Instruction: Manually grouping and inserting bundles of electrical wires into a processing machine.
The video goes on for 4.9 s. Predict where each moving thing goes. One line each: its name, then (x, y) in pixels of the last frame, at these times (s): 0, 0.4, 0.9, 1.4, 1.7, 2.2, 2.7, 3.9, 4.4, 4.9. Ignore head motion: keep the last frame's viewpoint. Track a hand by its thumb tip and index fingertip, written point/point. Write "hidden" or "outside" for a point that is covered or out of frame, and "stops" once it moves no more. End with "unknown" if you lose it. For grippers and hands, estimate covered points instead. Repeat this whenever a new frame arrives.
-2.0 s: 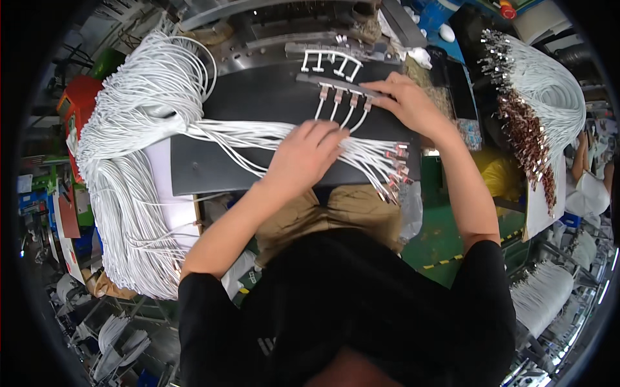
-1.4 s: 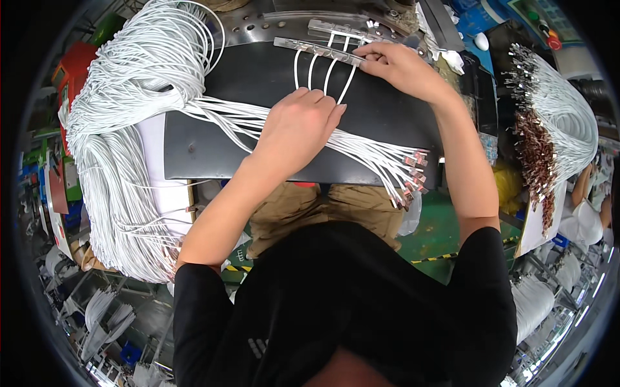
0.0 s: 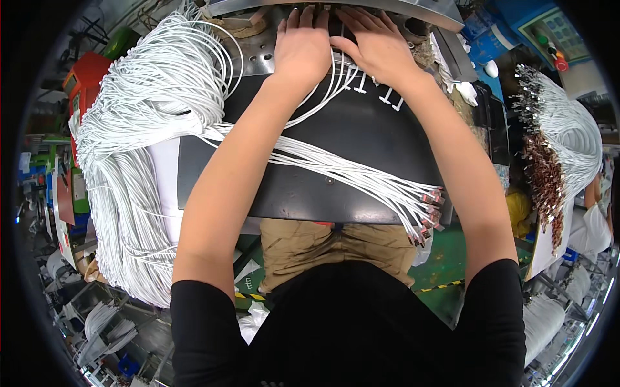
bunch of four white cables: hidden hidden hidden hidden hidden hidden hidden (384, 170) (365, 108) (350, 204)
left hand: (324, 33)/(320, 13) (317, 34)/(320, 10) (328, 106)/(328, 96) (243, 215)/(254, 218) (250, 212)/(257, 215) (246, 212)/(254, 216) (352, 245)/(350, 227) (363, 163)/(353, 156) (300, 113)/(293, 109) (354, 189)/(356, 201)
right hand: (343, 31)/(346, 10) (343, 24)/(350, 4) (426, 74)/(428, 58) (399, 234)/(400, 232) (405, 233)/(406, 222) (405, 229)/(401, 217) (383, 156)/(374, 140) (424, 190)/(438, 163) (400, 136)/(398, 116) (391, 153)/(381, 140)

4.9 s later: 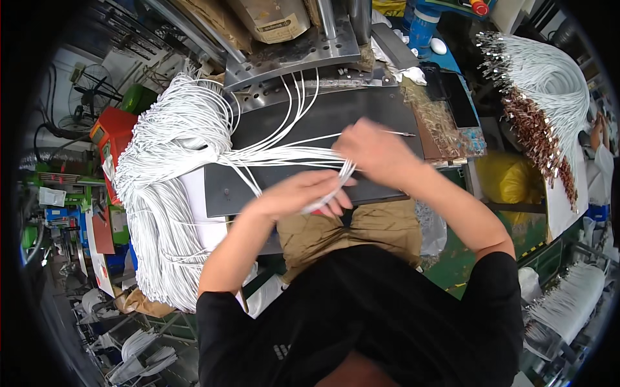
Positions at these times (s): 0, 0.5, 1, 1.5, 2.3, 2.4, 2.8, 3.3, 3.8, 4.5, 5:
metal four-slot jig bar: (334, 85) (334, 85) (338, 88) (340, 94) (343, 96) (343, 96) (352, 96) (353, 95) (354, 98) (338, 108) (338, 108)
bunch of four white cables: (334, 189) (325, 122) (330, 132) (334, 130) (334, 134) (334, 133) (335, 134) (332, 134) (334, 133) (341, 143) (341, 143)
left hand: (331, 175)/(338, 185) (334, 93)/(343, 99) (346, 113)/(345, 117) (350, 113)/(349, 116) (344, 111)/(345, 117) (345, 110)/(345, 116) (343, 115)/(339, 122) (339, 111)/(341, 121) (334, 108)/(336, 120) (316, 103)/(307, 104) (301, 87)/(305, 97)
right hand: (360, 143)/(350, 135) (357, 89)/(351, 78) (359, 94)/(352, 97) (353, 96)/(351, 95) (352, 106)/(353, 97) (351, 106)/(353, 97) (354, 108)/(358, 99) (355, 110)/(357, 102) (355, 113)/(357, 103) (353, 107)/(358, 94) (315, 27)/(318, 23)

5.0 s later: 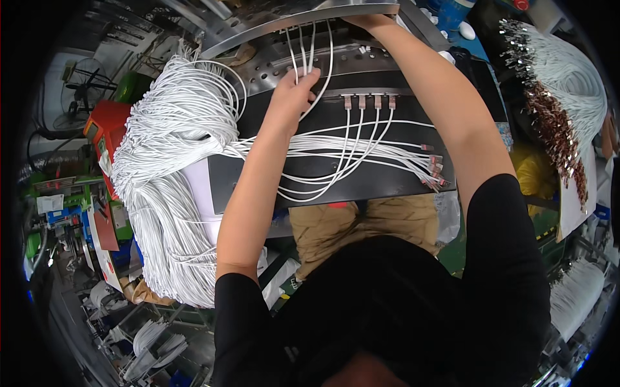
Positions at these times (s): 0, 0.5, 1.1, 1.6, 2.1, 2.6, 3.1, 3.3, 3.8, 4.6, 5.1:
metal four-slot jig bar: hidden (309, 48) (355, 67) stops
metal four-slot jig bar: (360, 92) (360, 92) (342, 68) hidden hidden hidden hidden hidden hidden hidden hidden
white plastic molding runner: hidden (319, 56) (362, 82) stops
bunch of four white cables: (310, 60) (124, 152) hidden hidden hidden hidden hidden hidden hidden hidden hidden
bunch of four white cables: (366, 131) (366, 131) (343, 107) (311, 37) (321, 43) (322, 66) stops
left hand: (318, 66)/(321, 77) (135, 141)/(142, 157) (364, 140)/(356, 137) (336, 51)/(326, 60) (337, 39)/(331, 47) (305, 41)/(298, 22) (306, 76)/(300, 60) (312, 217)/(323, 227) (274, 209)/(280, 211) (299, 201)/(311, 205) (379, 151)/(372, 122)
right hand: outside (337, 38)/(343, 31) (376, 67)/(375, 58) outside (342, 1)/(348, 1) (312, 36)/(315, 19) (366, 48)/(365, 35) (504, 148)/(495, 150) (416, 203)/(414, 190) (368, 228)/(359, 223) unknown

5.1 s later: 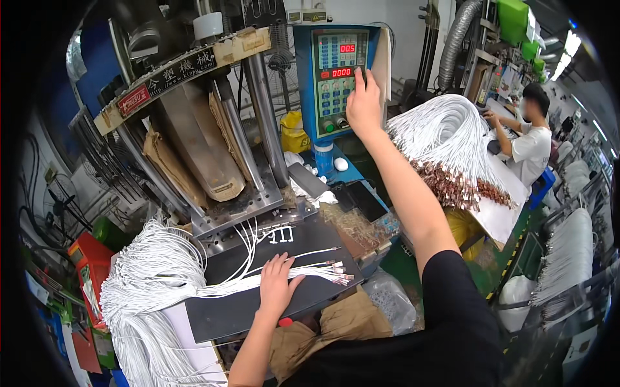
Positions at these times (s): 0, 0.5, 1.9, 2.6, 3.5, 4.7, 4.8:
bunch of four white cables: hidden hidden hidden hidden (285, 305) (278, 262) (277, 263)
left hand: (301, 277)/(290, 259) (330, 271)/(323, 254) (309, 278)/(310, 268) (222, 277)/(223, 273) (292, 288)/(304, 294) (288, 244)/(291, 249) (287, 244)/(290, 250)
right hand: (353, 94)/(359, 71) (352, 95)/(362, 70) (287, 242)/(281, 241) (397, 320)/(397, 321) (299, 262)/(286, 259) (291, 227)/(285, 229) (292, 226)/(286, 229)

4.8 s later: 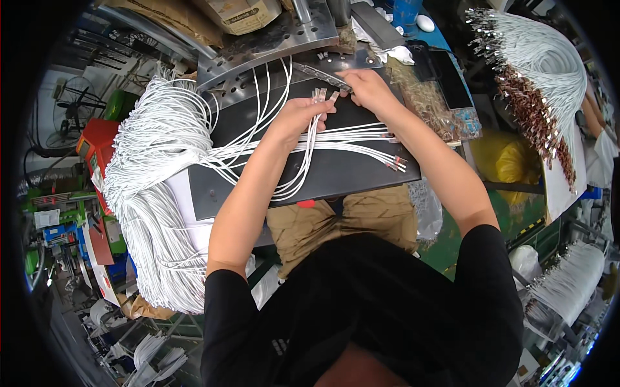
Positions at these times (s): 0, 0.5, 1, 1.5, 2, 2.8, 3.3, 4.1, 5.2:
metal four-slot jig bar: (322, 76) (320, 77) (338, 79) (339, 84) (328, 91) (317, 104) (317, 104) hidden hidden
bunch of four white cables: (273, 85) (273, 85) (273, 85) (273, 85) (273, 85) (221, 54) hidden hidden hidden
bunch of four white cables: (313, 131) (313, 131) (317, 127) (325, 123) (324, 132) (326, 138) (326, 138) (283, 43) (283, 77)
left hand: (332, 102)/(334, 110) (328, 104)/(329, 110) (320, 100)/(325, 105) (319, 97)/(321, 105) (314, 106)/(311, 114) (173, 87)/(188, 83) (319, 167)/(320, 157) (298, 57)/(291, 63) (289, 193)/(292, 205)
right hand: (343, 80)/(333, 82) (342, 87)/(336, 81) (342, 94)/(342, 84) (340, 98)/(341, 89) (344, 104)/(345, 94) (291, 7)/(294, 3) (348, 79)/(345, 67) (302, 6)/(303, 3) (445, 96)/(438, 95)

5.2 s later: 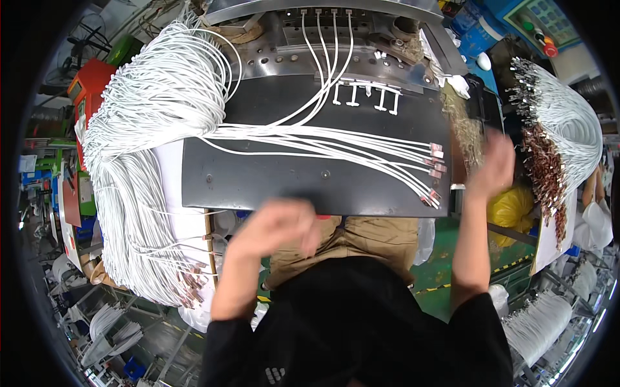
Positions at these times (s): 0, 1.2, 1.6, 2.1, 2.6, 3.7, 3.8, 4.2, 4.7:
white plastic molding runner: (367, 94) (367, 94) (367, 94) (432, 225) hidden hidden hidden hidden hidden
bunch of four white cables: hidden hidden hidden hidden (376, 135) (346, 110) (353, 143) (327, 202) (339, 138)
left hand: (306, 203)/(303, 216) (232, 204)/(249, 204) (358, 205)/(373, 189) (253, 127)/(260, 114) (330, 137)/(321, 129) (279, 122)/(271, 123) (314, 170)/(314, 171) (369, 162)/(374, 167) (356, 101)/(360, 101)
right hand: (486, 139)/(478, 135) (393, 212)/(386, 211) (386, 129)/(378, 121) (439, 222)/(431, 222) (452, 194)/(453, 183) (407, 127)/(400, 113) (399, 137)/(389, 122) (374, 128)/(364, 114) (385, 96)/(386, 80)

